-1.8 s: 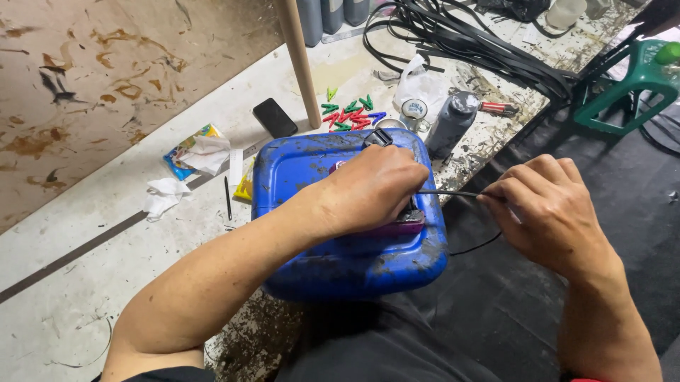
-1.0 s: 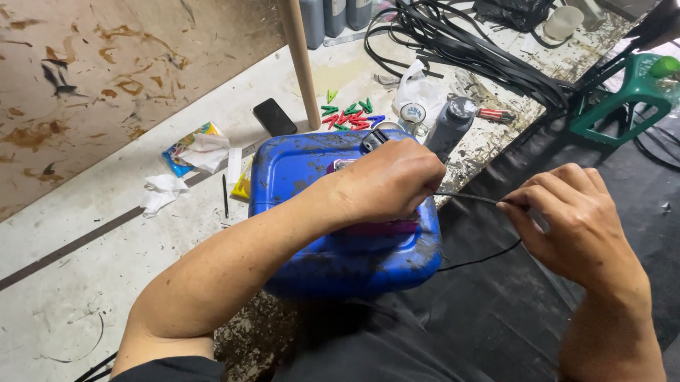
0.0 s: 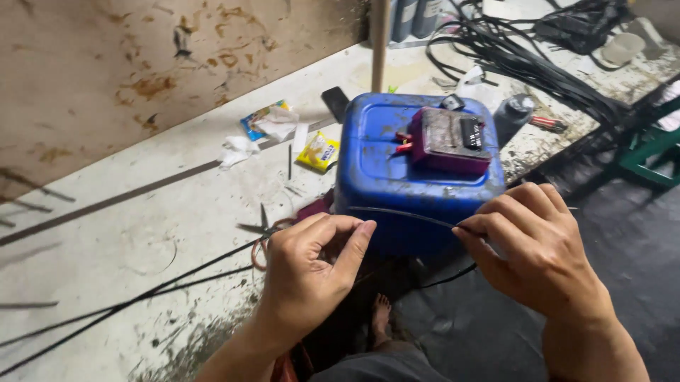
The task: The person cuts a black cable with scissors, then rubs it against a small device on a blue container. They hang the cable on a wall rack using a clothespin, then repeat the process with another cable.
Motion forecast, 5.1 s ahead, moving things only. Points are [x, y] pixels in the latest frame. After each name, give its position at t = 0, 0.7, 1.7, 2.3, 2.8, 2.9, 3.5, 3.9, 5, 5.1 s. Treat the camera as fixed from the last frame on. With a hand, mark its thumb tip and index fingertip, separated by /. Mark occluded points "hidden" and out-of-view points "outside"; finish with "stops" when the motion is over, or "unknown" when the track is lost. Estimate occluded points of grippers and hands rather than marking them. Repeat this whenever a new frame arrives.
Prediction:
black flat strip: [441, 223] outside outside outside [336, 366] [370, 351] [502, 271] [545, 238] [515, 227] [513, 227]
thin applicator stick: hidden hidden hidden hidden hidden hidden hidden [455, 173] [515, 134] [512, 134]
left hand: [370, 225]/[363, 234] outside outside outside [332, 349]/[343, 353] [367, 334]/[368, 342] [497, 255]/[496, 264] [542, 229]/[536, 237] [510, 221]/[509, 226] [508, 222]/[508, 228]
right hand: [453, 229]/[474, 232] outside outside [252, 296]/[253, 291] [357, 269]/[356, 268] [378, 271]/[379, 268] [545, 166]/[535, 173] [462, 180]/[462, 174] [536, 143]/[537, 138] [535, 141]/[535, 137]

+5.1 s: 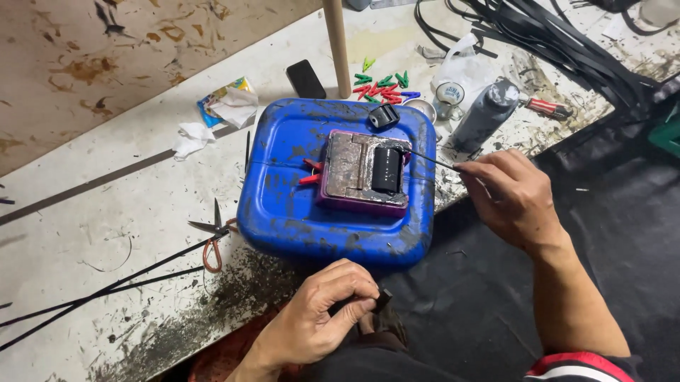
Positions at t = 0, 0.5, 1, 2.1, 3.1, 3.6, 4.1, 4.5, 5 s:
black flat strip: [380, 308] [356, 307] [296, 322] outside outside outside outside outside outside
thin applicator stick: [436, 161] [434, 156] [364, 260] [228, 377] outside outside outside outside [230, 260]
left hand: [376, 301]/[376, 307] [348, 300]/[347, 304] [282, 312]/[286, 317] outside outside outside outside outside outside
right hand: [462, 171]/[461, 168] [462, 166]/[458, 160] [399, 263]/[388, 258] [264, 374]/[248, 375] outside [229, 379]/outside outside outside [265, 273]/[262, 272]

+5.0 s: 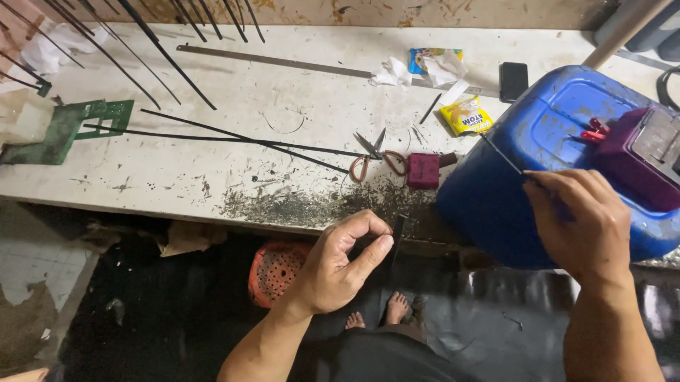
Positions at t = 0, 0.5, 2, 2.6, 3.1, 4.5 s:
black flat strip: [391, 257] [392, 255] [263, 271] [214, 291] [184, 316] [36, 342]
thin applicator stick: [505, 156] [536, 129] hidden hidden hidden hidden
left hand: [390, 237]/[385, 251] [388, 236]/[386, 247] [172, 263]/[186, 258] [19, 316]/[19, 312] outside outside
right hand: [530, 181]/[531, 179] [568, 145]/[561, 156] [308, 271]/[324, 257] [301, 280]/[309, 273] [300, 284]/[307, 285] [49, 293]/[62, 289]

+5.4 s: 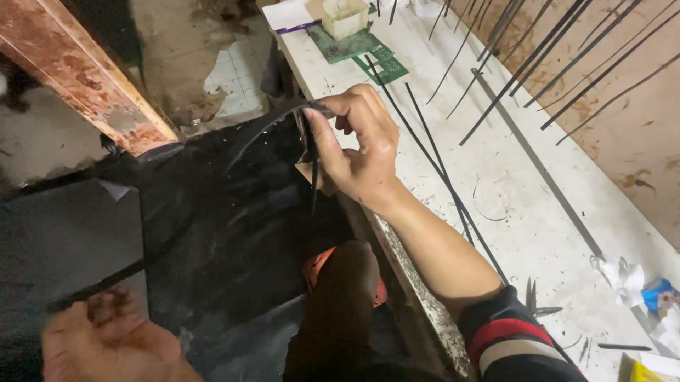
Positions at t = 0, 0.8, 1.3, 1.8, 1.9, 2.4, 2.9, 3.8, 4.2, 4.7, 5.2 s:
black flat strip: [260, 127] [267, 67] outside outside hidden hidden hidden hidden outside outside outside
right hand: [309, 112]/[319, 113] [318, 55]/[327, 63] outside unknown

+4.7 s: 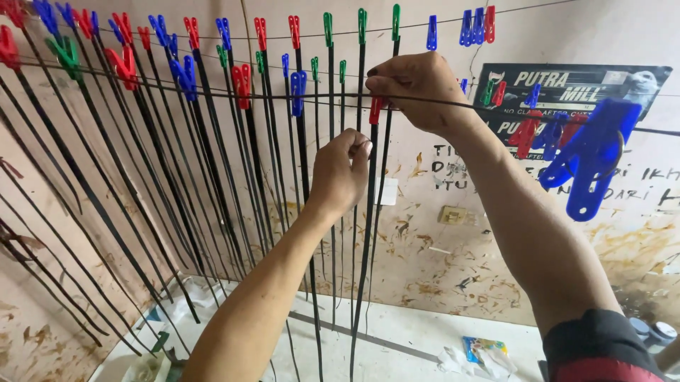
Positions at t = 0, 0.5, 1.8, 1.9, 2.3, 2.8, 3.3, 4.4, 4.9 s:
black flat strip: [364, 255] [366, 259] [343, 255] [343, 255] [352, 257] [356, 248] [336, 355] stops
red clothespin: [376, 106] [374, 109] [347, 102] [347, 103] [354, 103] [355, 97] hidden hidden hidden
left hand: [365, 145]/[369, 154] [363, 143]/[369, 148] [341, 183]/[337, 157] [341, 185]/[336, 158] [344, 194]/[339, 164] [364, 242]/[362, 211] [403, 362]/[409, 348] outside outside
right hand: [367, 84]/[370, 84] [365, 91]/[369, 82] [336, 80]/[353, 90] [337, 81]/[352, 88] [345, 83]/[351, 75] [372, 85]/[375, 62] [436, 282]/[441, 287] outside outside

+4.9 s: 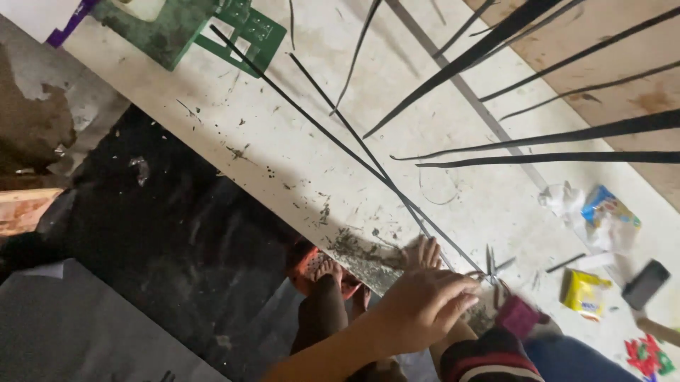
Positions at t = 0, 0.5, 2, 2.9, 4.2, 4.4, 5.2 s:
black flat strip: [356, 157] [356, 157] [485, 381] outside outside outside outside
left hand: [475, 299]/[477, 295] [459, 306]/[466, 294] outside outside outside outside outside
right hand: [425, 267]/[432, 249] [413, 232]/[421, 217] outside outside outside outside outside

